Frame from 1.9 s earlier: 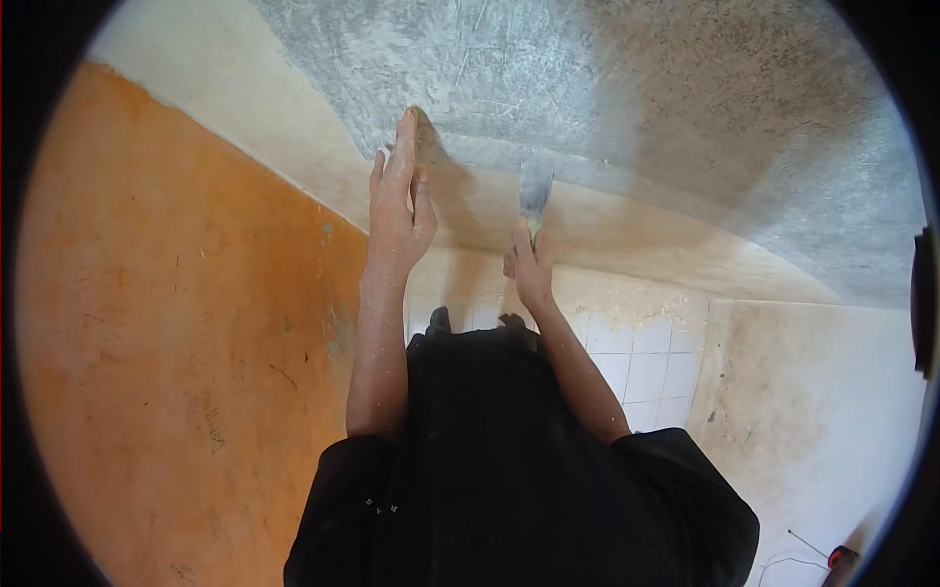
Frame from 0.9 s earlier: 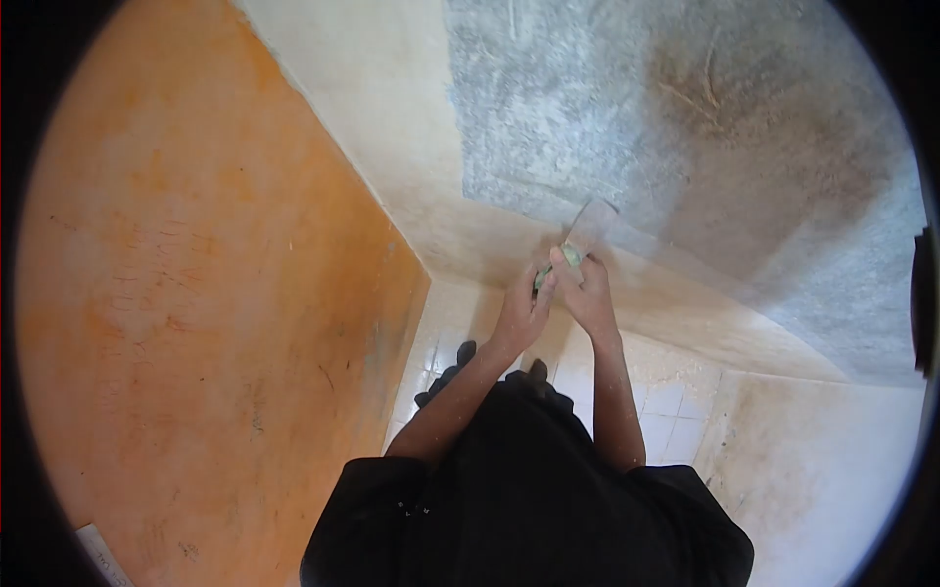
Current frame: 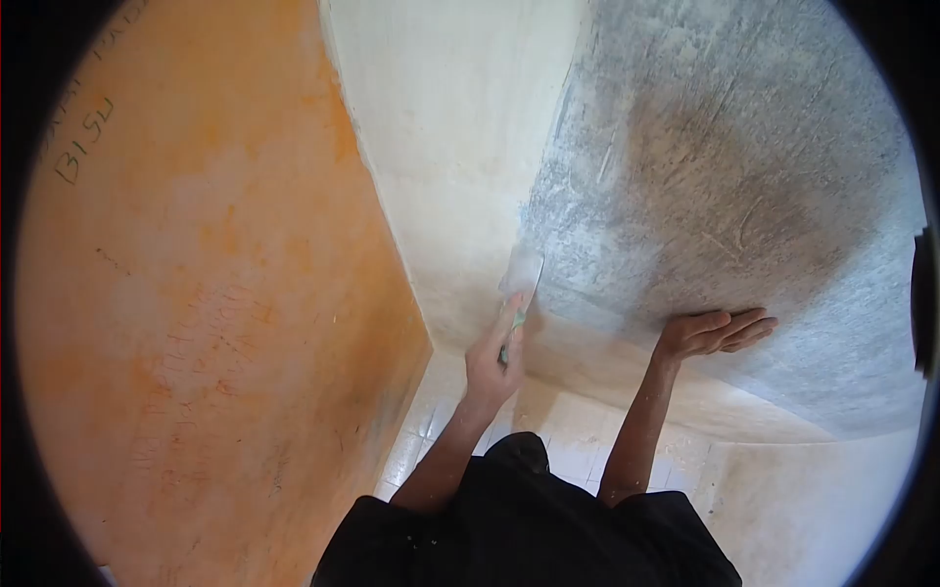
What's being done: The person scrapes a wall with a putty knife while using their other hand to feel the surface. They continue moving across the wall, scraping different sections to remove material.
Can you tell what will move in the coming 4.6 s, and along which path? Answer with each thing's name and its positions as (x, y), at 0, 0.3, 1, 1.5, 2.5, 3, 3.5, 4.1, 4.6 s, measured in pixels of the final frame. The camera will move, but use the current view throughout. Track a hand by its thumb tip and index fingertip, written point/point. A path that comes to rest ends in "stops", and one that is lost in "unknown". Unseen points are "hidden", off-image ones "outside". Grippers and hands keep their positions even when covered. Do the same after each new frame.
putty knife with green handle: (517, 299) (543, 256) (579, 161) (574, 214) (563, 228) (548, 252) (541, 281) (552, 247) (546, 285)
left hand: (521, 323)/(512, 287) (539, 299)/(532, 258) (575, 232)/(557, 163) (579, 241)/(557, 169) (564, 266)/(549, 205) (542, 299)/(531, 244) (543, 307)/(538, 259) (551, 283)/(547, 232) (548, 300)/(545, 253)
right hand: (727, 313)/(765, 308) (729, 317)/(766, 311) (724, 316)/(766, 311) (713, 315)/(762, 311) (710, 324)/(760, 311) unknown

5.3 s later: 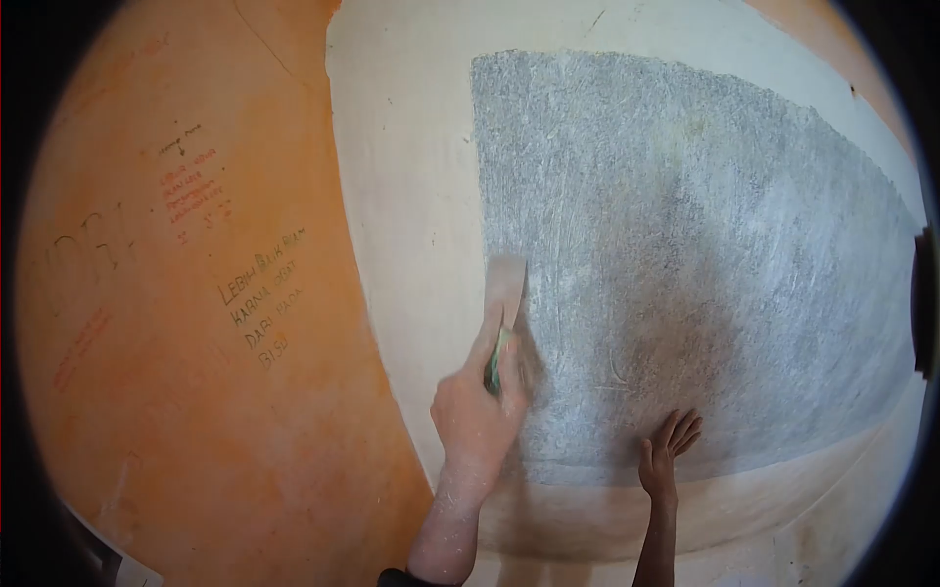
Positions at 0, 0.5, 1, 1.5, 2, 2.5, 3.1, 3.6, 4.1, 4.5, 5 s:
putty knife with green handle: (502, 320) (502, 185) (495, 178) (501, 85) (557, 124) (580, 106) (579, 84) (582, 79) (568, 83) (569, 120) (604, 245)
left hand: (513, 356)/(495, 321) (517, 223)/(495, 189) (506, 193)/(483, 168) (511, 123)/(491, 107) (567, 144)/(539, 132) (592, 131)/(560, 123) (592, 116)/(560, 106) (596, 110)/(567, 98) (577, 116)/(552, 111) (579, 143)/(552, 128) (619, 280)/(599, 237)
right hand: (643, 440)/(677, 411) (647, 435)/(675, 410) (655, 433)/(678, 412) (654, 432)/(677, 411) (655, 430)/(675, 409) (742, 291)/(762, 257) unknown

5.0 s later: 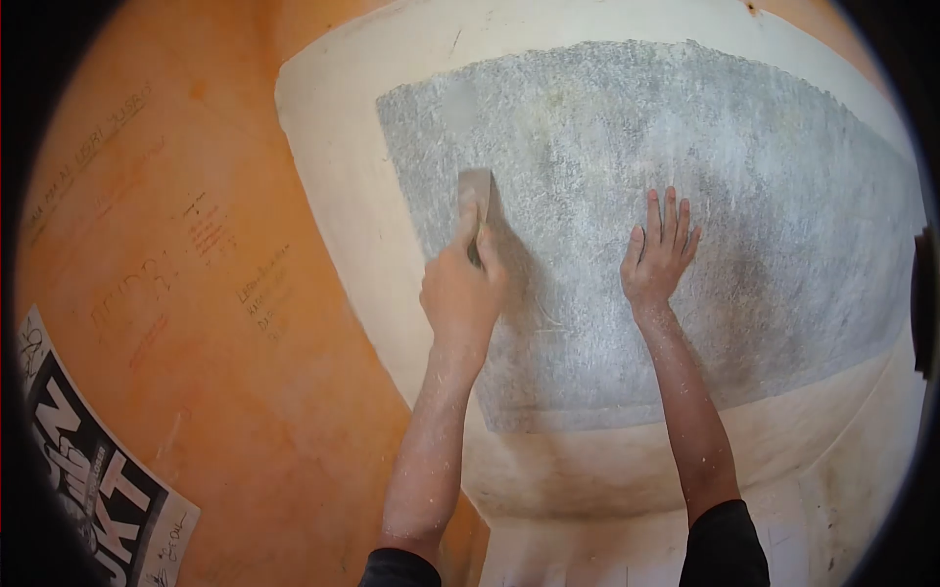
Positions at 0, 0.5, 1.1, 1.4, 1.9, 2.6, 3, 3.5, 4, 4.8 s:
putty knife with green handle: (474, 214) (485, 221) (490, 210) (489, 211) (531, 285) (516, 349) (508, 366) (499, 340) (491, 334) (466, 339)
left hand: (486, 237)/(475, 209) (496, 239)/(487, 215) (500, 232)/(490, 210) (497, 236)/(489, 211) (546, 312)/(527, 285) (519, 352)/(534, 358) (513, 366)/(527, 376) (502, 339)/(522, 350) (494, 348)/(515, 356) (466, 348)/(490, 358)

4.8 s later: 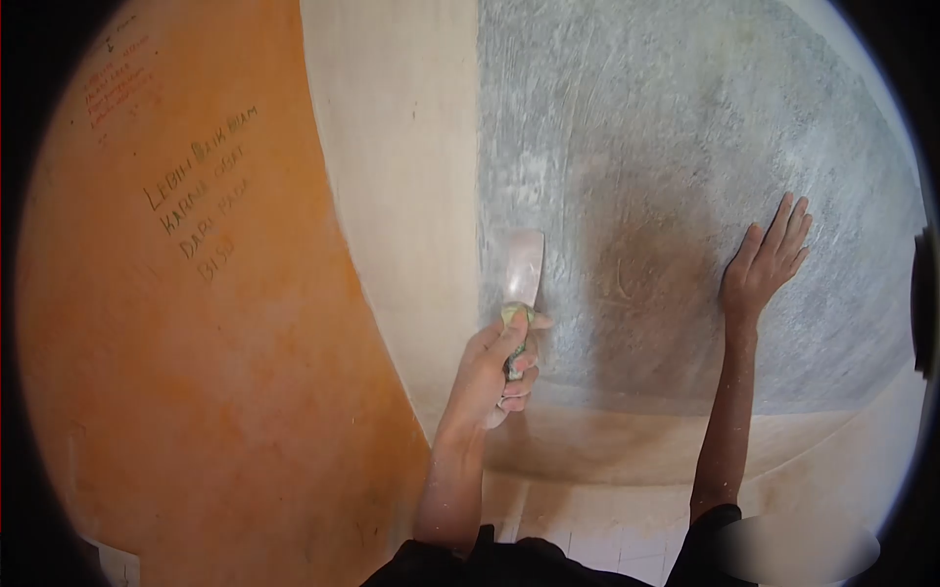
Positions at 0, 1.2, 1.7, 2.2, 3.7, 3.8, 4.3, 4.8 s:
putty knife with green handle: (519, 299) outside outside outside outside outside outside outside
left hand: (522, 317)/(545, 333) outside outside outside outside outside outside outside

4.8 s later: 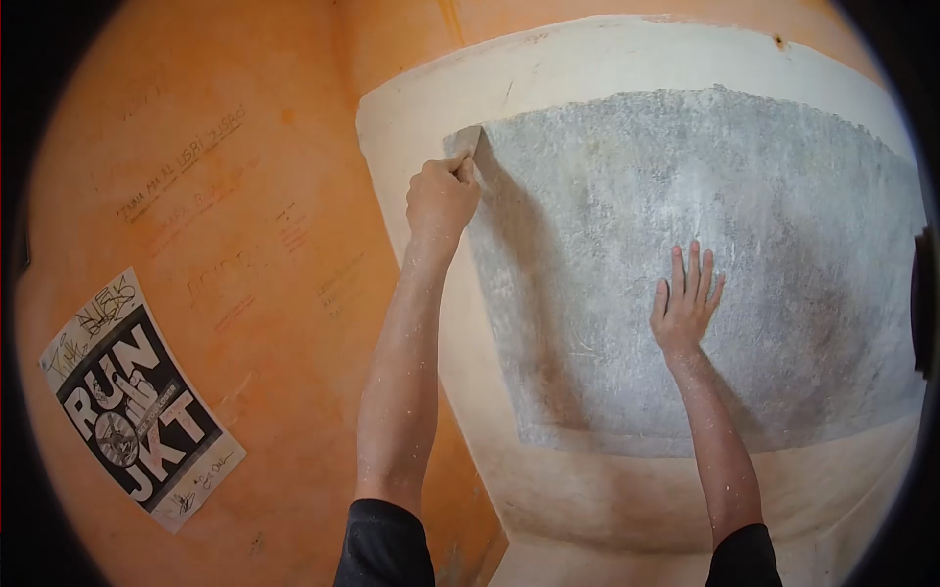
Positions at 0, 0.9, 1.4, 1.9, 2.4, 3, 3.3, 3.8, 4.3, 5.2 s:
putty knife with green handle: (463, 150) (430, 168) (432, 168) (434, 171) (435, 169) (434, 160) (439, 162) (456, 154) (460, 161) (468, 161)
left hand: (465, 163)/(463, 162) (429, 181)/(433, 175) (433, 185)/(433, 178) (434, 184)/(434, 177) (435, 183)/(435, 178) (439, 180)/(440, 173) (443, 181)/(443, 175) (456, 171)/(457, 164) (462, 171)/(457, 164) (465, 173)/(463, 167)

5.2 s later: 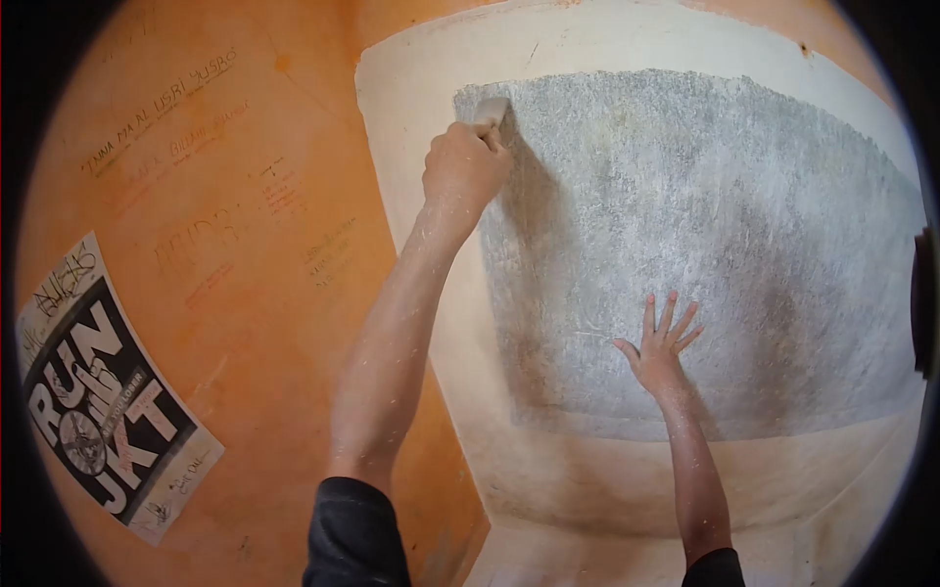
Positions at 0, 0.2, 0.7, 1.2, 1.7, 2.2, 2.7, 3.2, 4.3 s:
putty knife with green handle: (488, 119) (488, 110) (507, 107) (536, 99) (539, 98) (527, 111) (532, 94) (539, 92) (550, 91)
left hand: (485, 131)/(480, 125) (488, 127)/(486, 124) (503, 128)/(504, 129) (546, 118)/(543, 127) (549, 121)/(545, 126) (529, 124)/(522, 130) (547, 119)/(543, 125) (560, 119)/(554, 115) (570, 109)/(548, 107)

